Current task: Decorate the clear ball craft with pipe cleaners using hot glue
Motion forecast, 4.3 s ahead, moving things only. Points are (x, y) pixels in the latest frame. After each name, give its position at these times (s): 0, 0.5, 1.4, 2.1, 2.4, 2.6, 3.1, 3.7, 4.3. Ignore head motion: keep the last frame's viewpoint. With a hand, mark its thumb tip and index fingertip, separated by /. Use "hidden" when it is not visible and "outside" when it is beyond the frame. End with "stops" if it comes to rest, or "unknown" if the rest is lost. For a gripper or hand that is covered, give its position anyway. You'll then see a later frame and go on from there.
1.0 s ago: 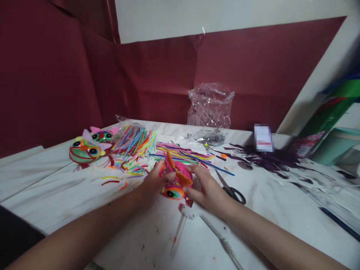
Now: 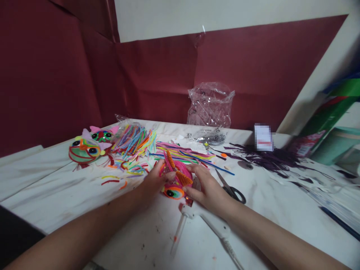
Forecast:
left hand: (176, 172)/(175, 165) (176, 172)/(175, 165) (177, 172)/(175, 164) (174, 170)/(174, 165) (172, 167)/(173, 165) (174, 170)/(173, 165) (178, 178)/(170, 167) (176, 174)/(170, 170) (180, 188)/(175, 167)
right hand: (185, 187)/(184, 173) (186, 187)/(185, 172) (185, 187)/(185, 172) (185, 187)/(183, 171) (187, 189)/(181, 168) stops

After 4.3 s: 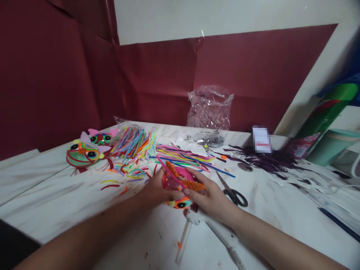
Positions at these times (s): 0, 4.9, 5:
clear ball craft with pink and orange pipe cleaners: (180, 186) (171, 173) (171, 173)
white hot glue gun: (196, 218) (210, 198) (210, 198)
left hand: (184, 192)/(177, 170) (172, 171)/(167, 161) (172, 171)/(167, 162)
right hand: (183, 189)/(183, 169) (206, 203)/(198, 203) (206, 204)/(199, 203)

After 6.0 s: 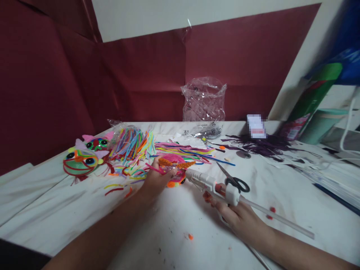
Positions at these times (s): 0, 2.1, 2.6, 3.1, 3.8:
left hand: (175, 168)/(167, 157) (176, 169)/(168, 160) (176, 170)/(168, 162) (177, 169)/(169, 158) (181, 174)/(170, 159)

